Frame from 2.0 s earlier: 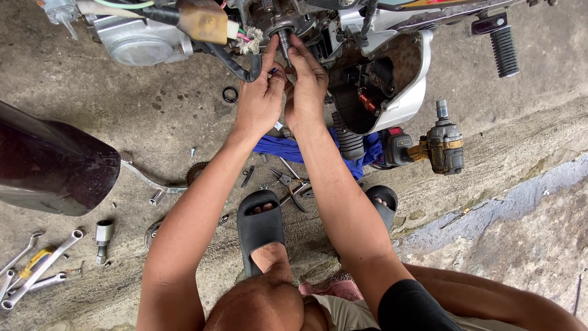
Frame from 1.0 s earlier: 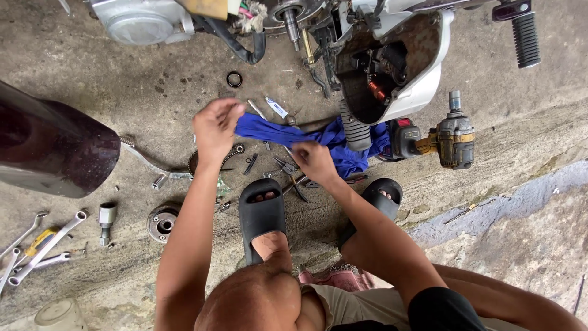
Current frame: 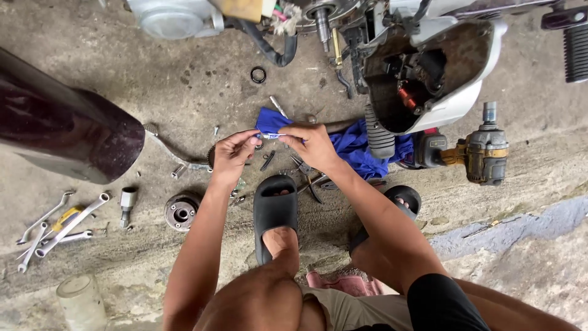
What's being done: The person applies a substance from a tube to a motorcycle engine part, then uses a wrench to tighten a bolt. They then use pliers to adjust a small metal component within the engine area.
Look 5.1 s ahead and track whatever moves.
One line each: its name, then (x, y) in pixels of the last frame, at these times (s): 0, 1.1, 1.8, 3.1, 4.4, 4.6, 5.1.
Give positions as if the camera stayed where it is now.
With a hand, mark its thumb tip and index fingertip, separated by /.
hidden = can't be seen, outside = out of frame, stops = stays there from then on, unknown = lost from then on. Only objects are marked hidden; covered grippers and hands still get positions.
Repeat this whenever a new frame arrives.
small white and blue tube: (272, 136) (270, 148) (278, 151) (203, 136) stops
small blue tube cap: (259, 135) (265, 145) (270, 149) (188, 132) stops
T-handle socket wrench: (280, 109) (280, 109) (280, 109) (308, 151) (363, 227) (375, 225) (358, 133)
blue cloth rag: (347, 145) (347, 145) (347, 145) (347, 145) (355, 161) (354, 156) (378, 170)
left hand: (256, 139)/(258, 132) (262, 141)/(265, 144) (267, 149)/(272, 145) (244, 148)/(235, 150) (311, 176)/(309, 176) (282, 150)/(280, 136) (335, 77)/(323, 54)
right hand: (281, 137)/(277, 136) (278, 145)/(276, 141) (281, 152)/(278, 148) (317, 171)/(321, 165) (377, 239)/(364, 238) (403, 266)/(383, 249) (358, 185)/(351, 176)

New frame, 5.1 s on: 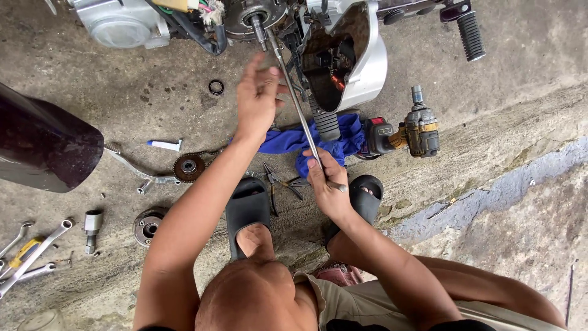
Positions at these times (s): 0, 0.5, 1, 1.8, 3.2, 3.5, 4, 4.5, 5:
T-handle socket wrench: (300, 112) (295, 107) (292, 106) (296, 110) (294, 114) (293, 113) (290, 114) (290, 113) (278, 109)
left hand: (276, 70)/(264, 54) (267, 63)/(247, 30) (270, 70)/(247, 30) (282, 66)/(259, 33) (279, 56)/(257, 37) (278, 58)/(256, 36) (278, 58)/(253, 33) (277, 55)/(252, 34) (269, 51)/(250, 31)
right hand: (310, 161)/(304, 157) (305, 154)/(298, 149) (300, 151)/(292, 146) (301, 148)/(294, 144) (335, 203)/(333, 157) (334, 207)/(343, 166) (328, 168)/(311, 174) (316, 196)/(307, 158) (317, 216)/(323, 159)

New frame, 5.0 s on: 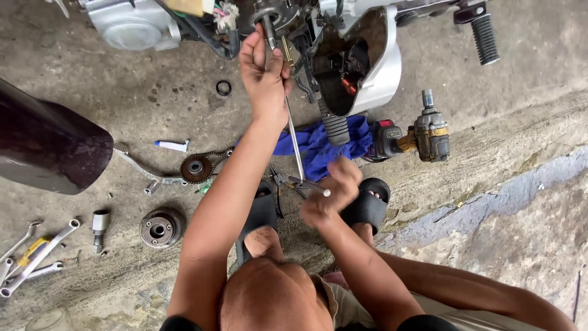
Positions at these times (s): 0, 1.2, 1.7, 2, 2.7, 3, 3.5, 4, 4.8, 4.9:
T-handle socket wrench: (288, 115) (296, 120) (305, 122) (304, 119) (303, 118) (307, 117) (298, 120) (304, 117) (309, 113) (310, 114)
left hand: (279, 55)/(260, 35) (286, 59)/(262, 37) (281, 54)/(289, 47) (284, 54)/(290, 47) (281, 55)/(288, 55) (285, 53)/(287, 56) (281, 55)/(284, 58) (288, 55)/(288, 56) (287, 52)/(288, 49) (286, 52)/(288, 55)
right hand: (327, 225)/(333, 166) (332, 188)/(313, 159) (363, 170)/(335, 143) (360, 184)/(360, 143) (358, 183)/(340, 155) (372, 173)/(342, 155) (366, 160)/(363, 165) (341, 191)/(335, 164) (371, 170)/(366, 144) (380, 192)/(380, 150)

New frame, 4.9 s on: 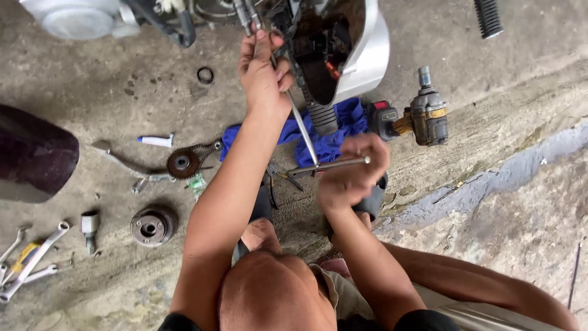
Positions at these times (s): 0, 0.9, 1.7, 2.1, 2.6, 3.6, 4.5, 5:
T-handle socket wrench: (291, 103) (293, 106) (286, 110) (274, 110) (260, 108) (281, 111) (302, 108) (296, 108)
left hand: (263, 32)/(265, 35) (262, 30)/(262, 31) (254, 37)/(256, 29) (244, 36)/(242, 21) (242, 41)/(240, 22) (259, 38)/(263, 22) (262, 24)/(266, 22) (253, 27)/(260, 9)
right hand: (369, 188)/(369, 140) (367, 158)/(350, 124) (348, 179)/(335, 135) (318, 175)/(306, 135) (287, 191)/(292, 144) (305, 162)/(287, 148) (391, 185)/(399, 115) (353, 177)/(352, 119)

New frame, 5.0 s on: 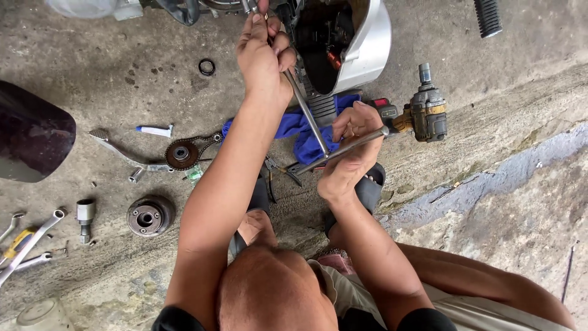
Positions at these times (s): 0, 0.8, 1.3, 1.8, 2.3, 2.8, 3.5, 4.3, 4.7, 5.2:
T-handle socket wrench: (300, 97) (300, 95) (305, 95) (301, 95) (196, 137) (210, 224) (211, 255) stops
blue cloth rag: (305, 131) (305, 131) (305, 131) (305, 131) (305, 131) (300, 137) (299, 188) (297, 158) (291, 177) (290, 166)
sprocket with chain loop: (186, 153) (186, 153) (186, 153) (186, 153) (186, 153) (186, 153) (186, 153) (186, 153) (186, 153) (197, 145)
left hand: (259, 18)/outside (270, 14)/(276, 4) (271, 24)/(278, 9) (272, 24)/(278, 6) (195, 107)/(195, 86) (211, 231)/(209, 222) (223, 262)/(226, 251) (211, 232)/(225, 224) (142, 210)/(148, 207) (202, 163)/(182, 133)
right hand: (355, 161)/(355, 107) (380, 149)/(380, 95) (357, 147)/(359, 108) (358, 154)/(356, 125) (295, 161)/(297, 156) (309, 158)/(305, 149) (287, 174)/(279, 166) (237, 150)/(231, 148) (234, 141)/(228, 136) (223, 148)/(218, 136)

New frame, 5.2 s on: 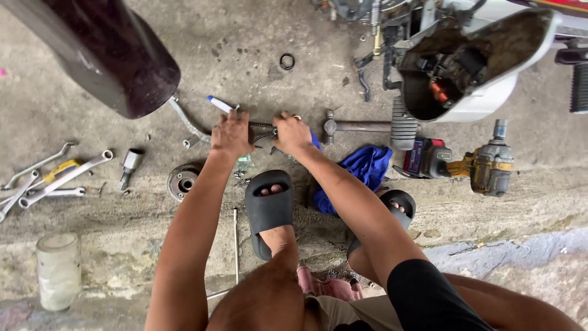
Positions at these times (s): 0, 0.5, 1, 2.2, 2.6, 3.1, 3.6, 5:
sprocket with chain loop: (255, 131) (297, 115) (388, 132) (393, 12) (391, 7) (391, 3) (394, 3) (379, 25)
left hand: (254, 149)/(245, 116) (302, 131)/(285, 90) (389, 123)/(403, 88) (383, 9)/outside outside outside outside outside/(373, 4)
right hand: (274, 141)/(273, 129) (327, 117)/(319, 99) (408, 117)/(392, 117) (370, 33)/(369, 30) (368, 23)/(372, 21) (366, 21)/(369, 21) (369, 20)/(371, 20) outside/(362, 8)

